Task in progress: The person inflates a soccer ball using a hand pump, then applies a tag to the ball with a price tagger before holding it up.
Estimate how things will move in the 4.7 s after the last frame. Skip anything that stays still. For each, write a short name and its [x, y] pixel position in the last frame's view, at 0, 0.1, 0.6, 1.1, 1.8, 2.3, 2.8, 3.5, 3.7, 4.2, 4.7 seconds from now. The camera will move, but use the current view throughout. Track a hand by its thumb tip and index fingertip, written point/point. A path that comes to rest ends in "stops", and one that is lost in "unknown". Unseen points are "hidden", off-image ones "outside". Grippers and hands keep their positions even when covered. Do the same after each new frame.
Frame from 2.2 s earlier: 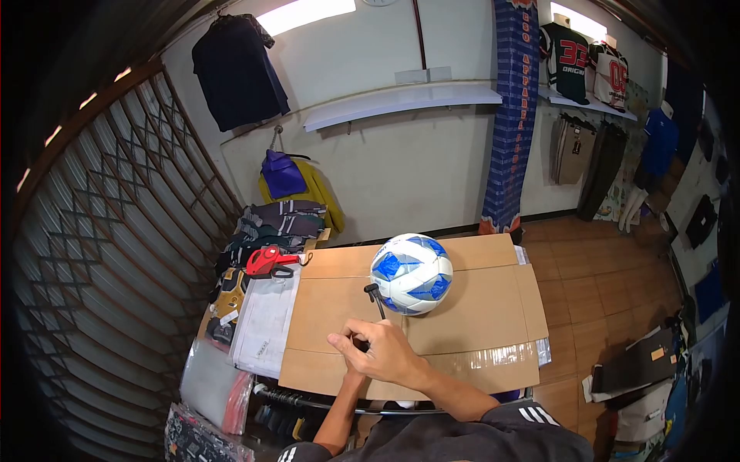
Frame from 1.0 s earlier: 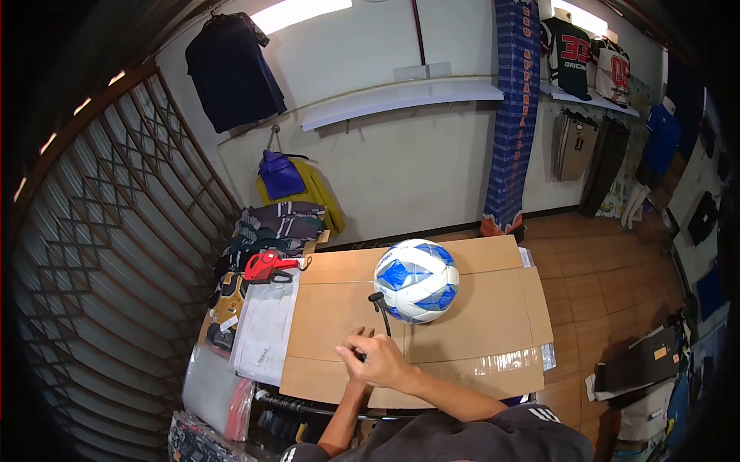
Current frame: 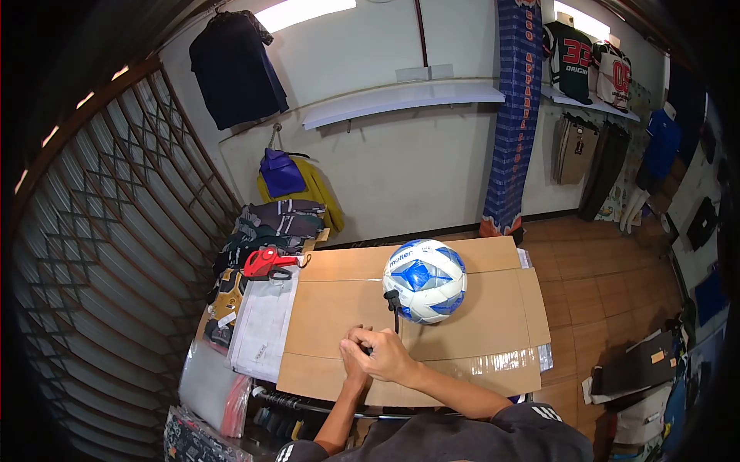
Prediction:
hand pump with black hose: [369, 351] [368, 353] [369, 364] [368, 353] [367, 356] [367, 360] [368, 359] [379, 362] [374, 353] stops
right hand: [344, 343]/[358, 350] [345, 345]/[358, 350] [337, 361]/[354, 363] [347, 344]/[358, 349] [339, 348]/[351, 351] [344, 355]/[355, 359] [342, 352]/[353, 356] [353, 357]/[365, 360] [351, 344]/[361, 350] [345, 351]/[357, 354] [355, 341]/[363, 347]

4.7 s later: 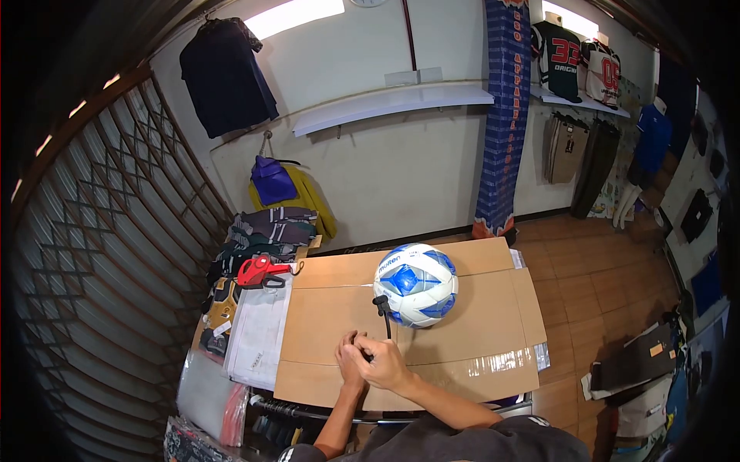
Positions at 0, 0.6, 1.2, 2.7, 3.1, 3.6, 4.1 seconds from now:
hand pump with black hose: [369, 358] [378, 374] [367, 355] [367, 358] [362, 356] [364, 365] [362, 356]
right hand: [349, 347]/[357, 353] [346, 368]/[357, 369] [347, 346]/[356, 350] [340, 349]/[347, 359] [339, 347]/[347, 354] [333, 361]/[342, 368] [339, 349]/[347, 355]

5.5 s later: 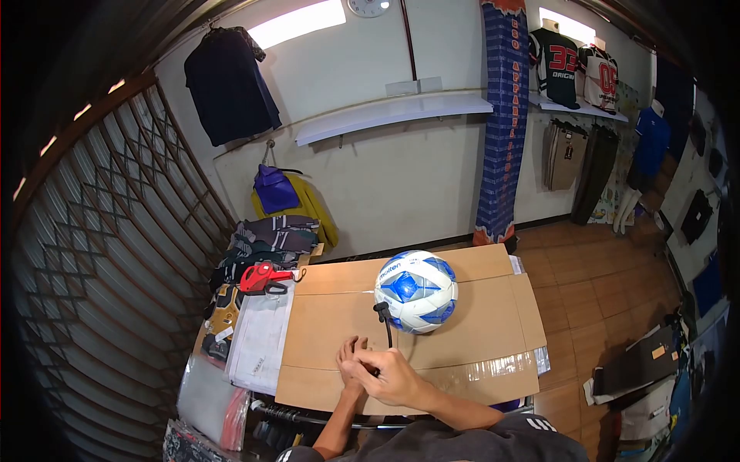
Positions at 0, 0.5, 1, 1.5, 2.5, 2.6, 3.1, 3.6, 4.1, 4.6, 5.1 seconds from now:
hand pump with black hose: [375, 370] [364, 358] [363, 368] [364, 360] [365, 361] [363, 362] [369, 355] [365, 353] [368, 354] [376, 372] [372, 379]
right hand: [344, 366]/[356, 373] [343, 348]/[352, 356] [332, 364]/[346, 367] [340, 355]/[346, 357] [342, 354]/[350, 360] [341, 358]/[346, 360] [343, 344]/[352, 355] [339, 348]/[350, 356] [342, 353]/[356, 354] [330, 355]/[349, 358] [344, 337]/[359, 345]

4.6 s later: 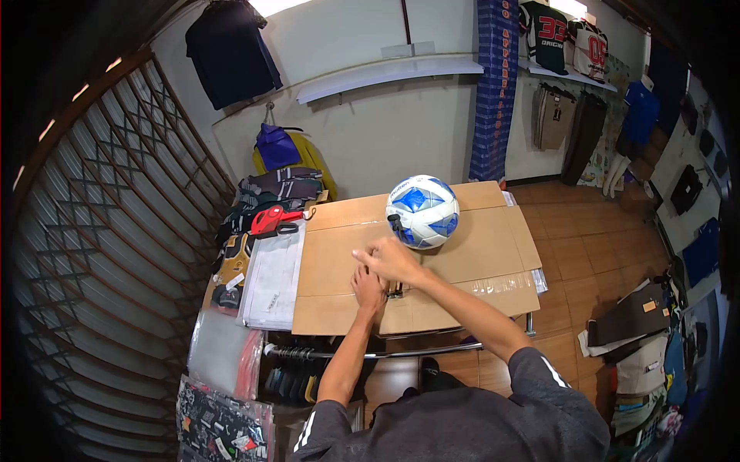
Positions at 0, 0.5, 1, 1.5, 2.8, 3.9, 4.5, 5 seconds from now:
right hand: [355, 253]/[370, 261] [367, 237]/[379, 248] [358, 245]/[375, 255] [354, 244]/[368, 254] [349, 249]/[364, 257] [340, 235]/[355, 242] [359, 252]/[367, 256] [345, 233]/[362, 242]

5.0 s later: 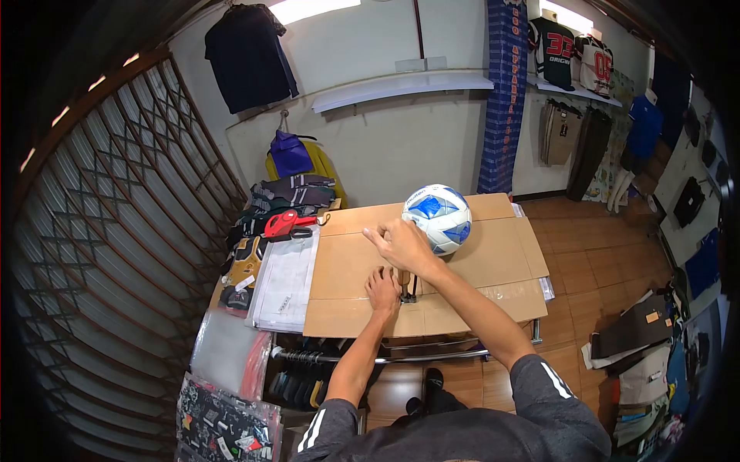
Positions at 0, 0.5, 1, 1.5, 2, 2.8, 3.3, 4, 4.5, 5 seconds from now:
right hand: [368, 233]/[383, 243] [377, 256]/[387, 261] [367, 236]/[380, 244] [376, 258]/[387, 262] [371, 237]/[384, 245] [373, 226]/[387, 237] [378, 251]/[387, 259] [376, 235]/[384, 246] [379, 259]/[385, 267] [374, 246]/[386, 256]

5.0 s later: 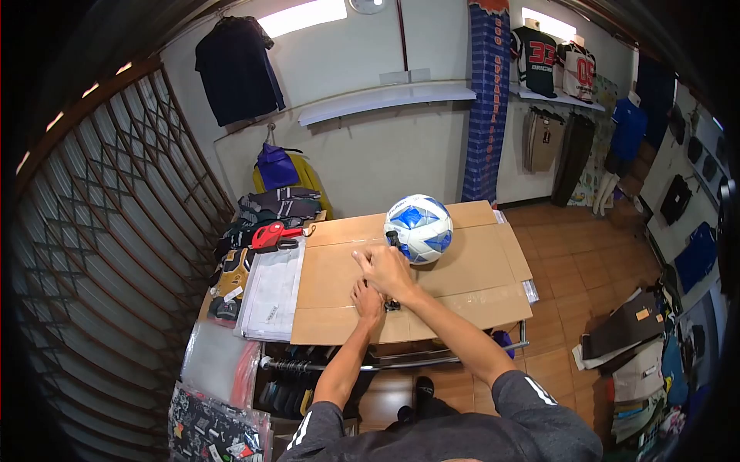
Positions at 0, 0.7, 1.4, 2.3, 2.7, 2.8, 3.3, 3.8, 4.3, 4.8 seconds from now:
hand pump with black hose: [390, 298] [390, 293] [389, 297] [390, 298] [390, 301] [391, 292] [389, 298] [391, 301] [392, 296] [382, 278]
right hand: [356, 253]/[368, 264] [357, 246]/[368, 257] [367, 258]/[378, 269] [369, 256]/[379, 268] [360, 256]/[372, 268] [357, 238]/[369, 253] [367, 255]/[377, 267] stops

